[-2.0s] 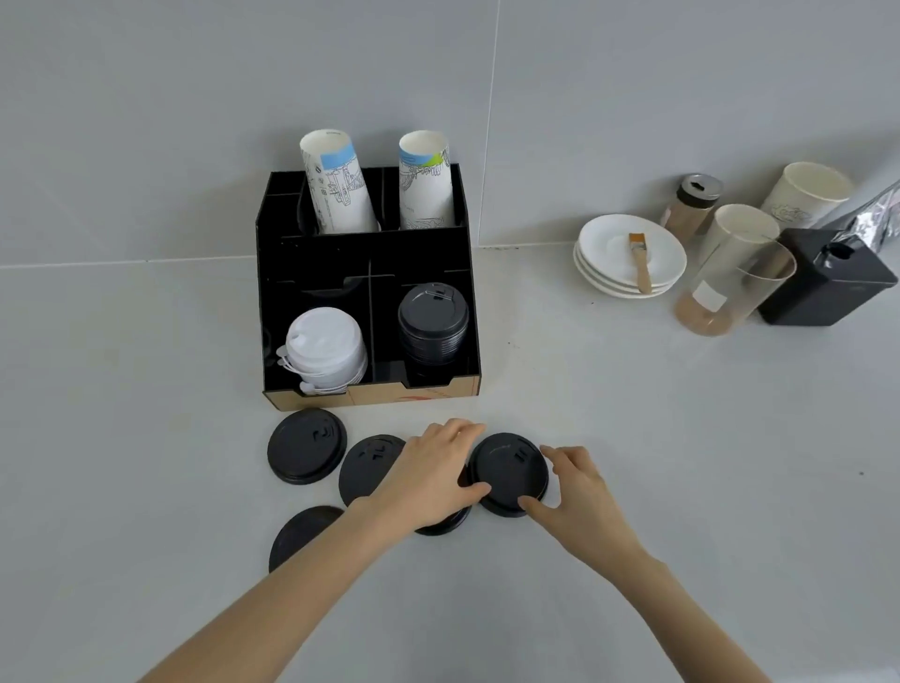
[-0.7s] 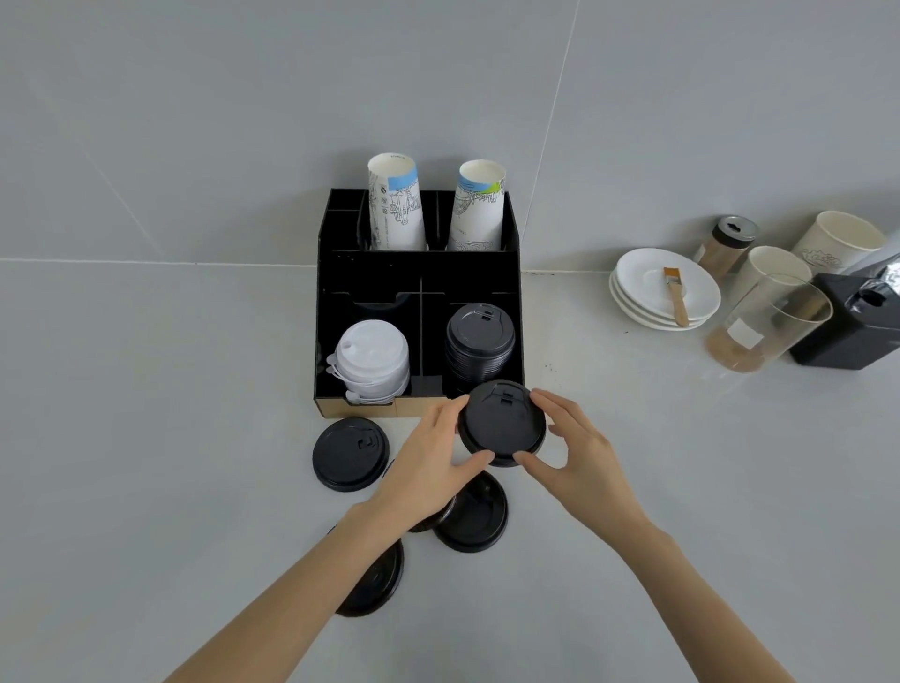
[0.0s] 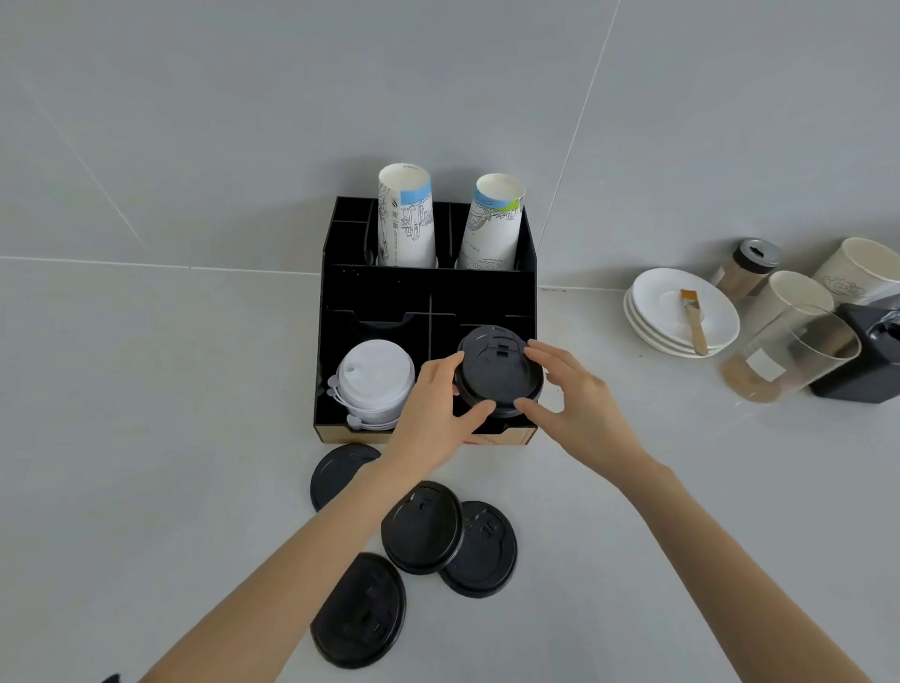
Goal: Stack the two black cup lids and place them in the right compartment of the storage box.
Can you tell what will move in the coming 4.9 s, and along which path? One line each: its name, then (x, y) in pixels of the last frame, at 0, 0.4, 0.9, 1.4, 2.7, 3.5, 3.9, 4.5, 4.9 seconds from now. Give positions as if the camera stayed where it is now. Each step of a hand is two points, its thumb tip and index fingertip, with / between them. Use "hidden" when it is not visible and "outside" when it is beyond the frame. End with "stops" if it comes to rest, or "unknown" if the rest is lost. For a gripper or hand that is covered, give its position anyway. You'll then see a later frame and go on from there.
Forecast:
black cup lid: (499, 366) (497, 347) (494, 348) (492, 351) (493, 352) (493, 352) (493, 352) hidden hidden
black cup lid: (422, 527) (422, 527) (422, 527) (422, 527) (422, 525) (450, 468) (480, 404) (499, 344) (497, 348)
left hand: (492, 397)/(467, 342) (487, 370)/(464, 324) (480, 372)/(465, 326) (470, 382)/(459, 334) (410, 551)/(417, 468) (441, 493)/(439, 416) (467, 423)/(462, 356) (485, 365)/(479, 309) (483, 369)/(477, 318)
right hand: (517, 394)/(522, 342) (511, 369)/(518, 326) (502, 374)/(516, 335) (500, 383)/(515, 338) (435, 552)/(438, 483) (466, 496)/(471, 432) (497, 433)/(503, 379) (509, 373)/(520, 329) (510, 375)/(518, 336)

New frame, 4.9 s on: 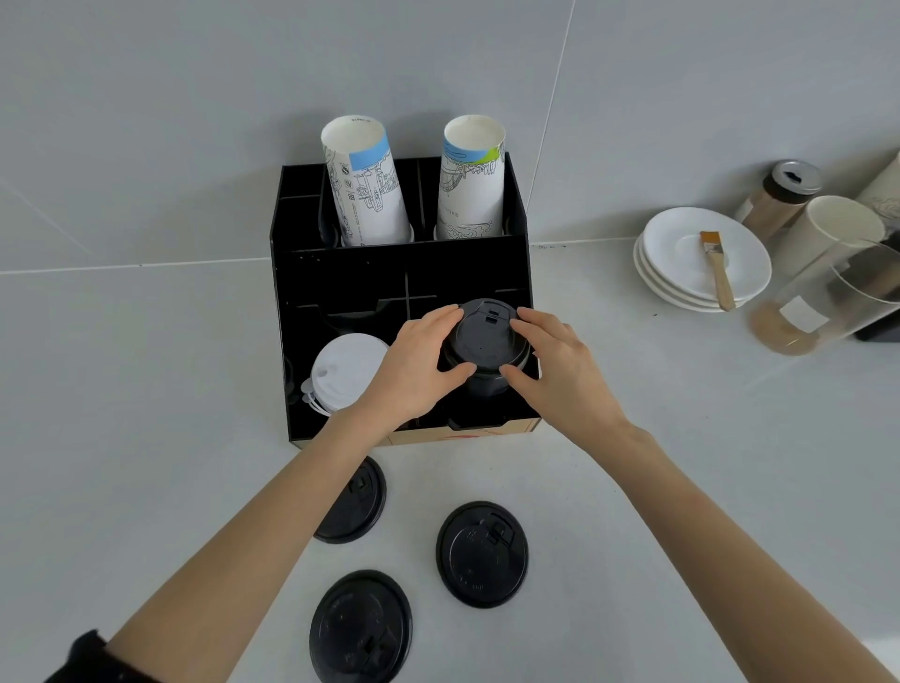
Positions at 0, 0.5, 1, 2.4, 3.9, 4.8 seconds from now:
black cup lid: (481, 553) (481, 553) (481, 553) (485, 525) (486, 332) (489, 336)
left hand: (474, 360)/(461, 298) (466, 372)/(456, 312) (452, 478)/(450, 415) (461, 538)/(453, 478) (481, 365)/(447, 297) (480, 369)/(452, 303)
right hand: (505, 364)/(512, 315) (503, 376)/(512, 323) (522, 464)/(525, 405) (513, 542)/(521, 501) (499, 345)/(523, 309) (499, 354)/(524, 322)

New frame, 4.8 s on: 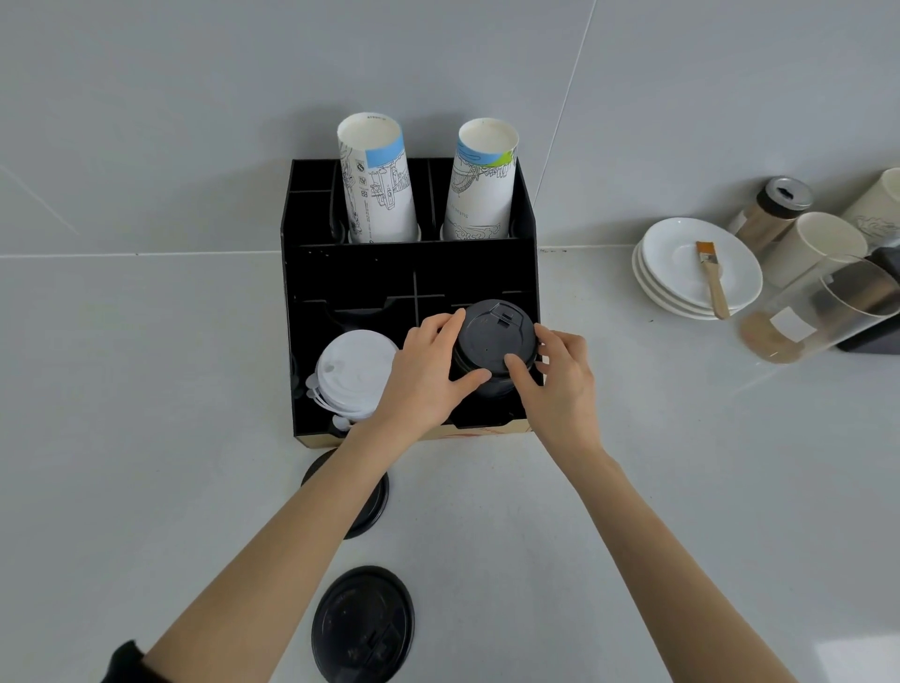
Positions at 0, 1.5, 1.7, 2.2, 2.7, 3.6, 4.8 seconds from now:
black cup lid: (354, 497) (338, 494) (337, 492) (349, 494) (397, 472) (491, 352) (495, 332)
left hand: (488, 368)/(461, 303) (318, 490)/(311, 459) (321, 494)/(312, 454) (332, 504)/(316, 470) (385, 502)/(365, 426) (486, 389)/(454, 320) (486, 362)/(458, 304)
right hand: (507, 354)/(531, 323) (376, 504)/(390, 472) (368, 500)/(385, 471) (380, 495)/(380, 451) (444, 462)/(436, 425) (532, 356)/(533, 315) (518, 346)/(530, 309)

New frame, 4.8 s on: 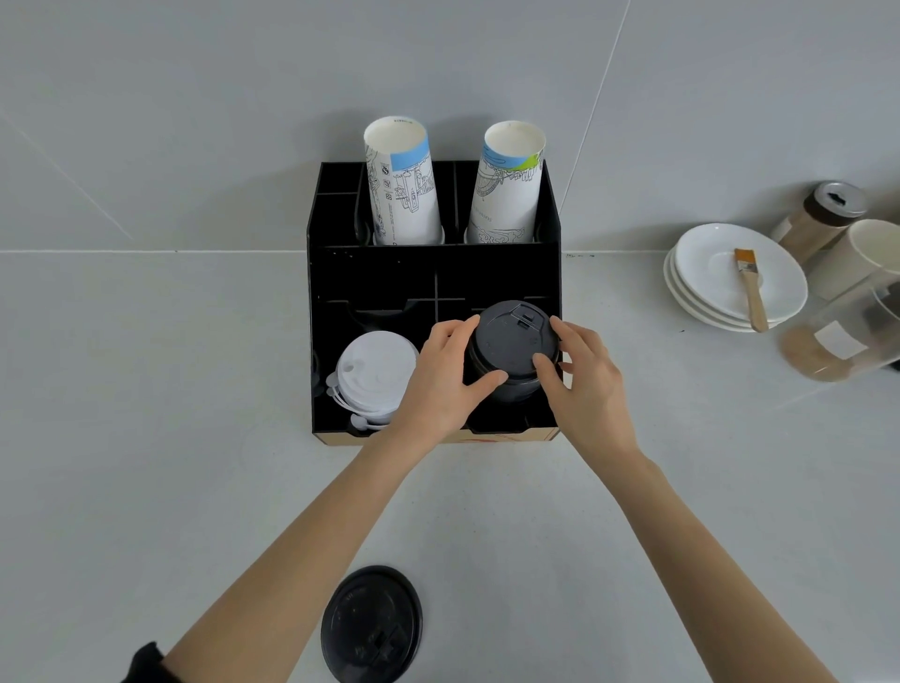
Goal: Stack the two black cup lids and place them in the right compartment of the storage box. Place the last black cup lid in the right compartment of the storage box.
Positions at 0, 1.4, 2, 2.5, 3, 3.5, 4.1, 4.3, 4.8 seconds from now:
black cup lid: (371, 625) (371, 625) (372, 626) (379, 620) (404, 534) (452, 511) (507, 412) (518, 364) (517, 334)
left hand: (504, 369)/(478, 309) (377, 526)/(363, 467) (364, 676)/(360, 562) (366, 660)/(363, 558) (404, 574)/(371, 491) (444, 553)/(424, 464) (497, 449)/(466, 369) (513, 408)/(476, 335) (516, 372)/(480, 318)
right hand: (537, 354)/(552, 315) (469, 525)/(471, 479) (417, 625)/(418, 586) (413, 615)/(415, 574) (444, 565)/(444, 524) (500, 514)/(493, 479) (562, 403)/(551, 365) (562, 365)/(558, 326) (549, 329)/(548, 297)

